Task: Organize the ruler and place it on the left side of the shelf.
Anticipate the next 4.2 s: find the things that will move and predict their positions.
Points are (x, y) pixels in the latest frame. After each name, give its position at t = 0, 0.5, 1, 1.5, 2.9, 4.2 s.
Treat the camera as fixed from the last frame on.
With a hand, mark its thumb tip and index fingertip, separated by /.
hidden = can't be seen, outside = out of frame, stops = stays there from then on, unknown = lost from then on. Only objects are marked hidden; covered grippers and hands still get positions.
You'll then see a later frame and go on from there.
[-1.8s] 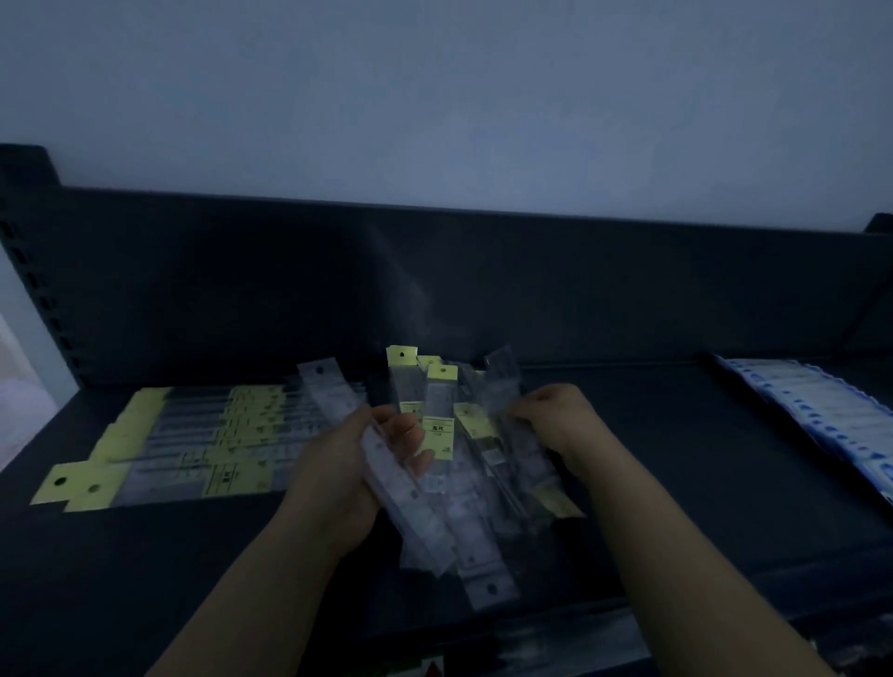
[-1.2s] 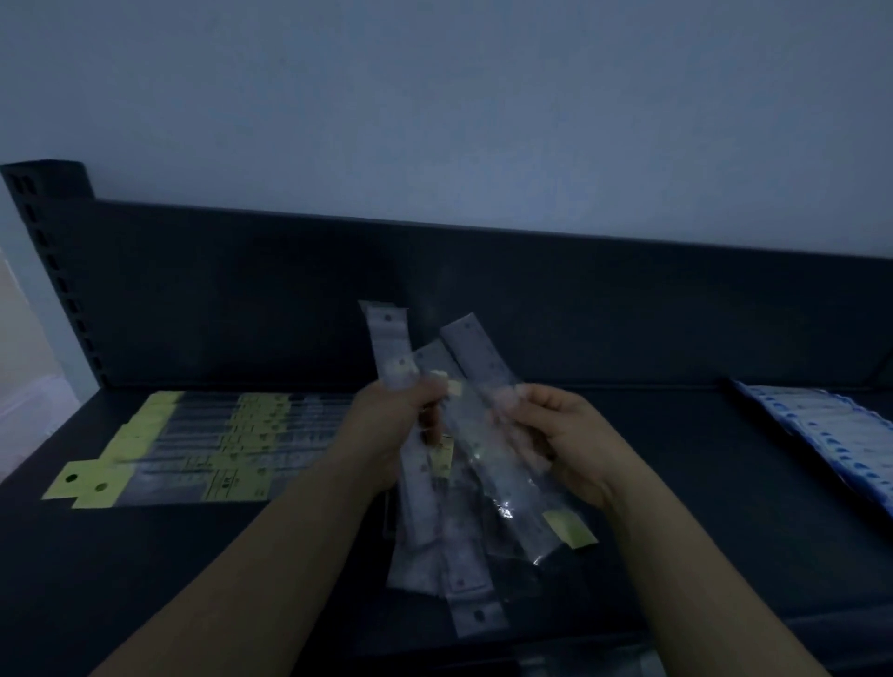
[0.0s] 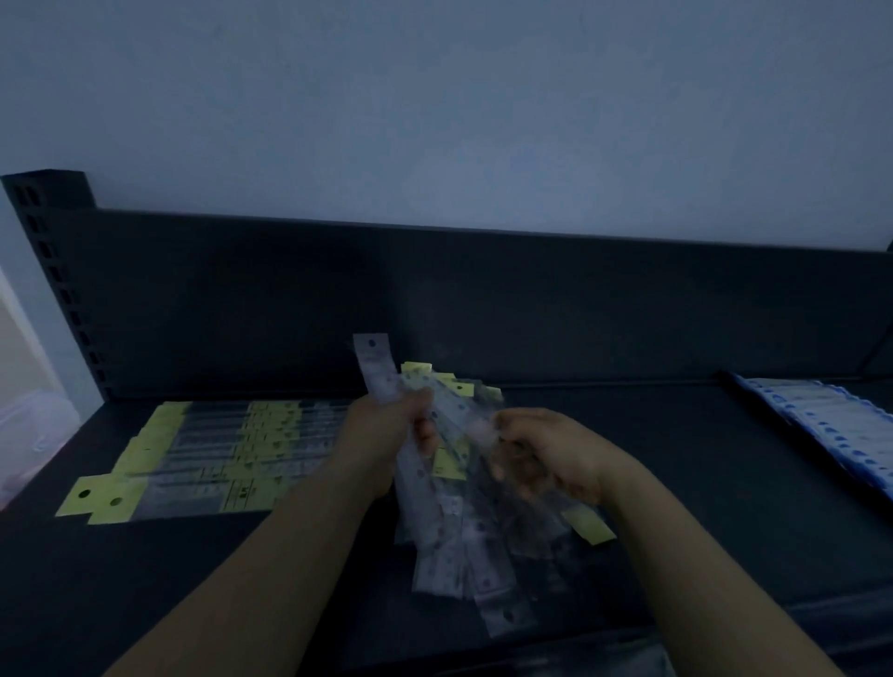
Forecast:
bundle of clear-sleeved rulers: (400, 440) (367, 401) (386, 459) (399, 478) (419, 490) (392, 500)
clear-sleeved ruler: (481, 430) (438, 357) (519, 404) hidden hidden hidden
left hand: (430, 389)/(429, 406) (377, 357)/(378, 362) (416, 364)/(451, 408) (426, 442)/(447, 432) (436, 438)/(455, 430) (413, 451)/(439, 436)
right hand: (500, 437)/(501, 453) (522, 391)/(527, 432) (547, 391)/(550, 388) (508, 442)/(519, 444) (595, 458)/(581, 473) (521, 491)/(517, 474)

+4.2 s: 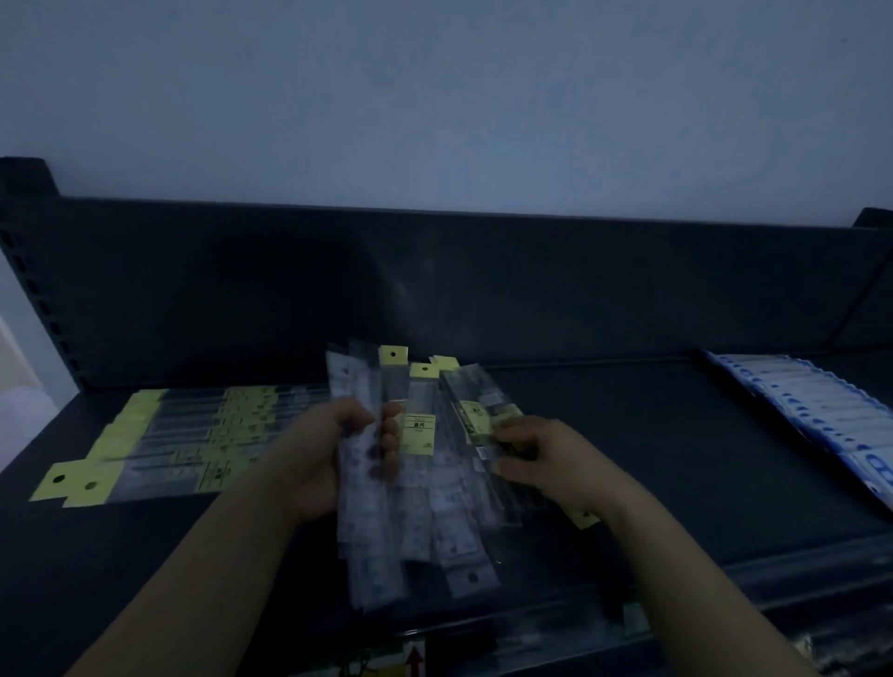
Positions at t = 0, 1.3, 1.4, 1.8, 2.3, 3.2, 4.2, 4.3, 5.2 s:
bundle of clear-sleeved rulers: (363, 475) (467, 376) (496, 384) (572, 356) (599, 409) (581, 393) (603, 407) (606, 409) (600, 397)
yellow-tagged ruler: (523, 440) (522, 471) stops
left hand: (382, 427)/(409, 413) (477, 344)/(492, 352) (479, 346)/(497, 343) (546, 331)/(559, 313) (577, 408)/(559, 367) (585, 405)/(553, 366) (579, 424)/(553, 412) (578, 426)/(554, 420) (557, 398)/(547, 393)
right hand: (490, 464)/(488, 449) (528, 460)/(508, 428) (561, 458)/(538, 410) (646, 379)/(620, 371) (644, 411)/(638, 401) (607, 409)/(591, 367) (640, 425)/(630, 402) (643, 428)/(632, 408) (640, 396)/(631, 379)

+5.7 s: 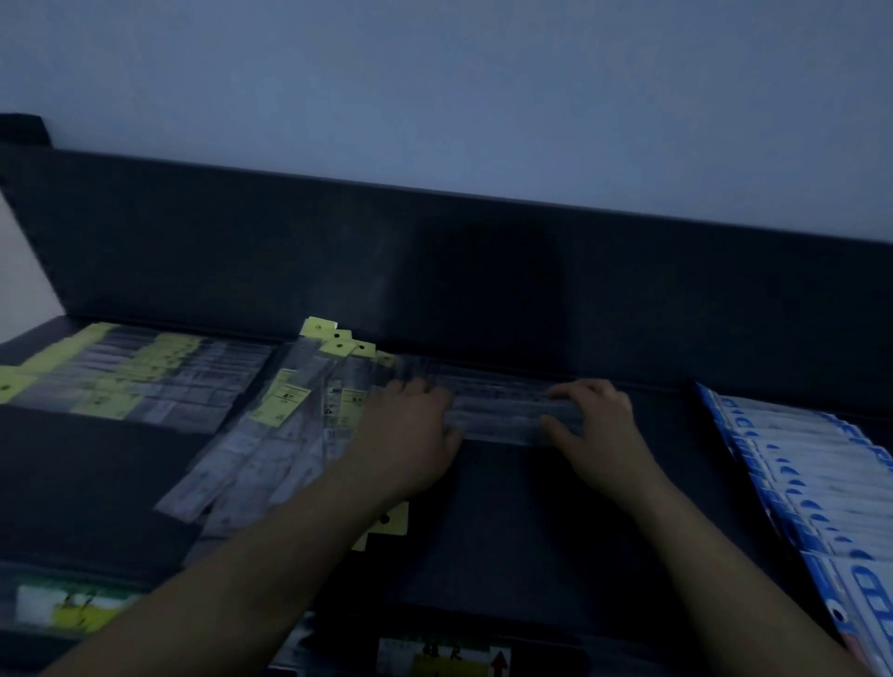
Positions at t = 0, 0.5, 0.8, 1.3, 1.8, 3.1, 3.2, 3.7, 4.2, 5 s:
bundle of yellow-tagged rulers: (276, 408) (284, 408) (258, 413) (247, 440) (236, 443) (231, 481) (240, 465) (311, 431) (256, 453) (254, 456)
yellow-tagged ruler: (347, 463) (347, 463) (347, 463) (345, 447) (359, 405) (361, 413) (367, 399) hidden hidden hidden
yellow-tagged ruler: hidden hidden hidden hidden hidden hidden hidden (391, 478) (383, 454) (363, 449)
left hand: (457, 418)/(448, 392) (278, 419)/(260, 424) (248, 420)/(230, 424) (245, 443)/(256, 431) (237, 442)/(264, 435) (246, 468)/(261, 440) (258, 450)/(269, 425) (328, 420)/(340, 410) (266, 438)/(290, 430) (256, 436)/(286, 435)
right hand: (544, 414)/(543, 390) (388, 429)/(387, 398) (380, 427)/(377, 424) (328, 464)/(379, 446) (396, 423)/(413, 446) (370, 426)/(385, 442) (381, 412)/(392, 427) (316, 457)/(331, 478) (368, 451)/(415, 454) (340, 451)/(377, 446)

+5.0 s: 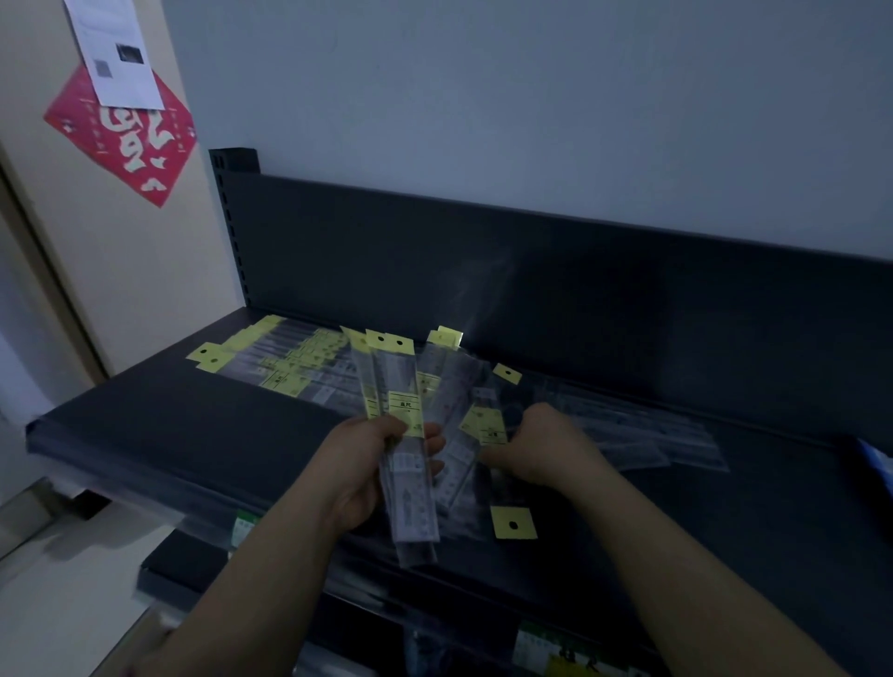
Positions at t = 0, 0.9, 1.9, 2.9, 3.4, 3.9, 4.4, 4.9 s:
bundle of yellow-tagged rulers: (400, 444) (403, 435) (410, 461) (385, 445) (316, 440) (310, 436) (350, 437) (320, 453)
yellow-tagged ruler: (498, 454) (546, 413) (453, 432) (424, 411) hidden hidden hidden hidden
left hand: (410, 427)/(430, 430) (410, 417)/(435, 432) (442, 430)/(474, 451) (415, 431)/(422, 422) (350, 413)/(358, 403) (340, 422)/(352, 407) (384, 405)/(400, 410) (342, 433)/(365, 422)
right hand: (475, 452)/(505, 453) (533, 401)/(522, 414) (483, 407)/(499, 377) (448, 401)/(441, 414) (459, 418)/(458, 431) (388, 408)/(433, 404) (394, 398)/(392, 421) (454, 426)/(465, 394)

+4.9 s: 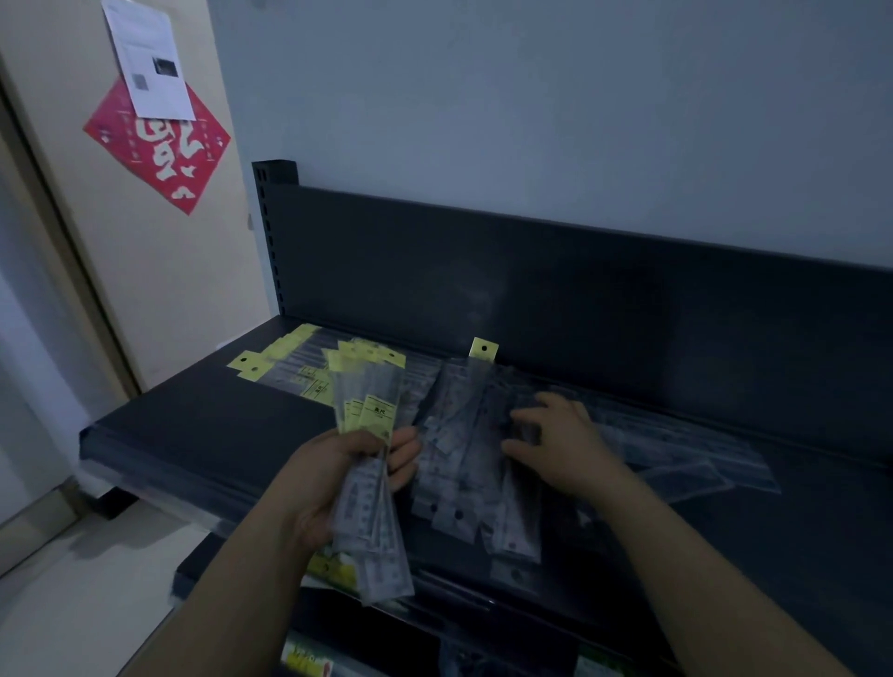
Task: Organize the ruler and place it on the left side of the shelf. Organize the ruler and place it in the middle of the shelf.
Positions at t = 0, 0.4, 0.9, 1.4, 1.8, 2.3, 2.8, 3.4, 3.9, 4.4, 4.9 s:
bundle of yellow-tagged rulers: (368, 466) (366, 463) (364, 454) (423, 380) (373, 379) (323, 397) (290, 374) (318, 390) (276, 399) (287, 418) (280, 417)
left hand: (390, 446)/(411, 435) (381, 449)/(400, 439) (381, 444)/(407, 436) (438, 372)/(444, 347) (328, 359)/(277, 341) (272, 402)/(267, 386) (242, 366)/(238, 349) (277, 380)/(276, 332) (201, 403)/(282, 370) (238, 384)/(246, 349) (229, 402)/(246, 358)
right hand: (497, 440)/(506, 407) (460, 437)/(440, 415) (496, 408)/(480, 398) (441, 436)/(440, 441) (459, 411)/(442, 373) (404, 410)/(426, 404) (352, 399)/(352, 386) (376, 403)/(372, 379) (291, 439)/(342, 390) (342, 425)/(392, 390) (315, 457)/(372, 414)

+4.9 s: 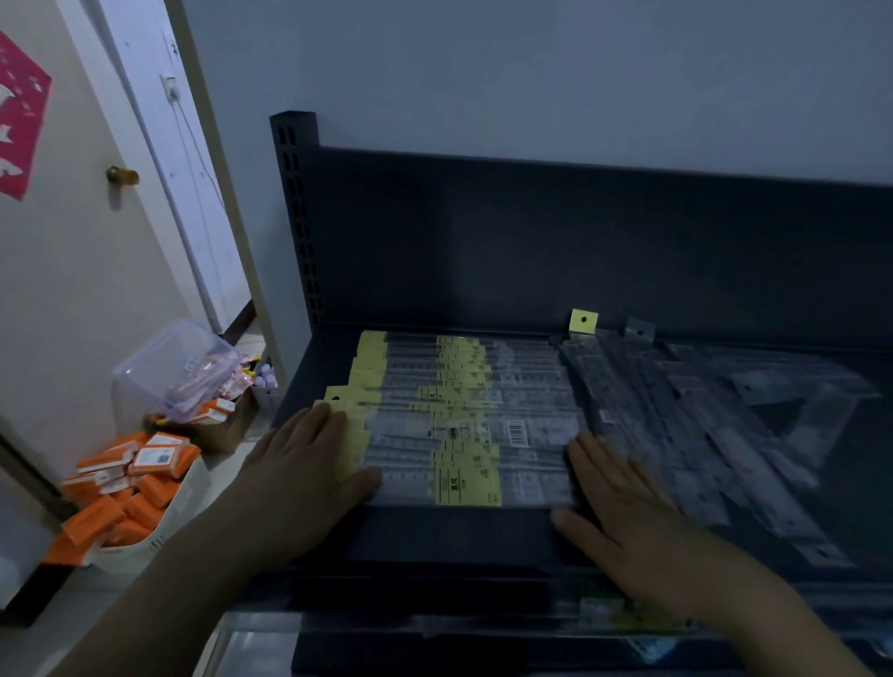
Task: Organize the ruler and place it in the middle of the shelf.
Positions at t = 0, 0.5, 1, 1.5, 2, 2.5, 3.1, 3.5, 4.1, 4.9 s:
small bunch of clear-sleeved rulers: (819, 426) (819, 426) (843, 432) (863, 438) outside outside (814, 432) (751, 452) (640, 463) (632, 473)
clear-sleeved ruler: hidden hidden hidden hidden hidden (711, 383) (679, 369) (646, 437) hidden hidden
left hand: (380, 463)/(349, 397) (521, 392)/(513, 374) (678, 413)/(653, 401) (815, 470)/(735, 405) (732, 450)/(715, 441) (718, 409)/(708, 415) (668, 325)/(580, 293) (665, 390)/(683, 420) (593, 406)/(615, 408) (592, 411)/(614, 416)
right hand: (553, 501)/(568, 428) (621, 447)/(617, 394) (780, 438)/(761, 437) (835, 455)/(793, 420) (850, 440)/(863, 435) (822, 334)/(804, 327) (752, 391)/(747, 393) (708, 404)/(711, 413) (635, 417)/(661, 410) (669, 461)/(687, 413)

